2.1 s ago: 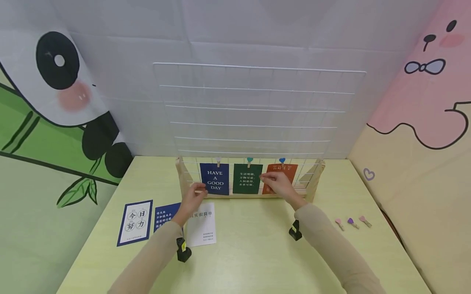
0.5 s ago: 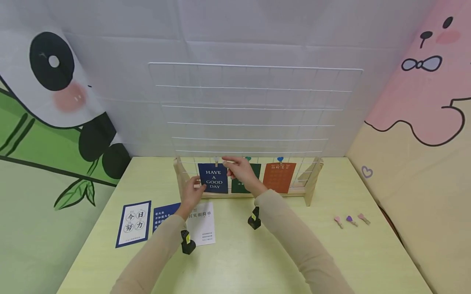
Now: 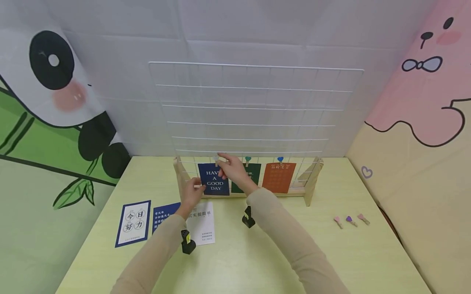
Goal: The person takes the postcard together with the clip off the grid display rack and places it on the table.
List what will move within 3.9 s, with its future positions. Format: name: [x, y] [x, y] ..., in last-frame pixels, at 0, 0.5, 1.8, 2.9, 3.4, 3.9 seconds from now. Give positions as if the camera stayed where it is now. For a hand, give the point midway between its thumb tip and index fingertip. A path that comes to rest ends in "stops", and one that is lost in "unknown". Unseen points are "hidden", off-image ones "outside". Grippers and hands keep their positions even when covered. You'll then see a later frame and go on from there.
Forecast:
blue HAVE A GOOD DAY postcard: [214, 179] [214, 181] [213, 181] [214, 183] [215, 187] [219, 192]
white heart clip: [216, 161] [217, 159] [217, 160] [220, 160] [231, 167] [248, 174]
left hand: [197, 182] [197, 183] [196, 186] [196, 187] [197, 192] [201, 196]
right hand: [211, 157] [210, 156] [210, 158] [213, 156] [224, 164] [240, 172]

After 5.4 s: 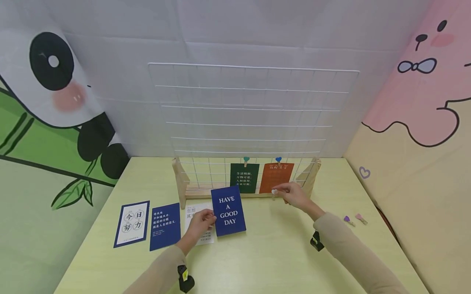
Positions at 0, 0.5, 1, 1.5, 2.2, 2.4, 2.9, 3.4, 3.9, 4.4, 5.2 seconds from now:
blue HAVE A GOOD DAY postcard: [228, 210] [229, 215] [231, 219] [231, 223] stops
white heart clip: [274, 194] [287, 198] [306, 205] [320, 215] [326, 222] stops
left hand: [210, 215] [211, 219] [212, 223] [213, 227] [211, 227] [211, 226] [209, 222] [208, 212] [210, 206] [215, 202] [217, 198]
right hand: [266, 191] [280, 194] [299, 201] [312, 212] [318, 219] [318, 220] [318, 220] [313, 211] [298, 193] [282, 184] [267, 180]

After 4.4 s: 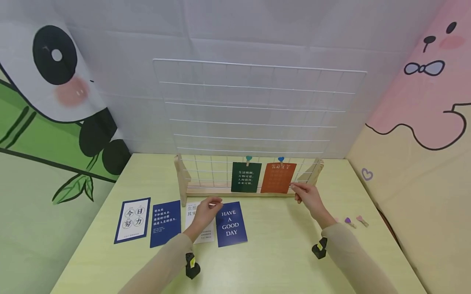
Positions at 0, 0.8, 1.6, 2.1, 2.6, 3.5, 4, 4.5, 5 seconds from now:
left hand: [216, 201] [218, 197] [223, 189] [224, 183] [226, 180] [229, 177] [231, 178] stops
right hand: [284, 184] [269, 180] [258, 167] [252, 161] [246, 159] [241, 157] stops

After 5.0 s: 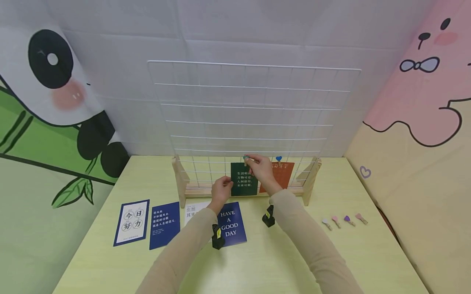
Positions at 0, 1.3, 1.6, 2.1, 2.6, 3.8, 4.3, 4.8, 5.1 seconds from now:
dark green postcard: [244, 179] [244, 182] [243, 184] [245, 187] [248, 191] [254, 206] [258, 216] [260, 219] [259, 221]
teal heart clip: [246, 160] [247, 159] [247, 161] [251, 164] [255, 168] [279, 185] [292, 194] [303, 201] [307, 206]
left hand: [226, 180] [226, 184] [225, 186] [227, 190] [230, 193] [236, 208] [240, 217] [242, 220] [242, 221]
right hand: [238, 157] [239, 156] [239, 157] [243, 160] [247, 163] [271, 182] [285, 191] [296, 197] [299, 203]

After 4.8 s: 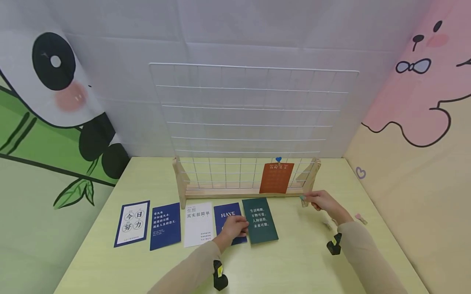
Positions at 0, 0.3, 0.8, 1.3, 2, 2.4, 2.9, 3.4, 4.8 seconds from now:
teal heart clip: [303, 201] [307, 207] [312, 217] [314, 221] stops
left hand: [242, 221] [243, 222] [242, 222] [241, 221] [237, 212] [239, 206] [240, 198] [243, 192] [255, 176]
right hand: [296, 197] [299, 204] [303, 214] [305, 217] [307, 217] [307, 204] [297, 189] [286, 177] [275, 158]

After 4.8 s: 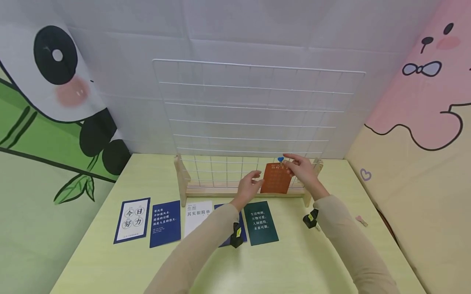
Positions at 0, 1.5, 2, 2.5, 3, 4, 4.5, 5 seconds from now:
orange postcard: [277, 178] [277, 179] [278, 180] [278, 186] [284, 197] [291, 220] [293, 224] [293, 225]
blue heart clip: [281, 161] [281, 160] [281, 160] [281, 159] [290, 164] [320, 197] [324, 207] [324, 209]
left hand: [256, 176] [260, 172] [260, 172] [260, 176] [261, 186] [268, 209] [270, 213] [270, 213]
right hand: [276, 158] [273, 159] [273, 159] [274, 158] [282, 162] [313, 194] [317, 205] [315, 207]

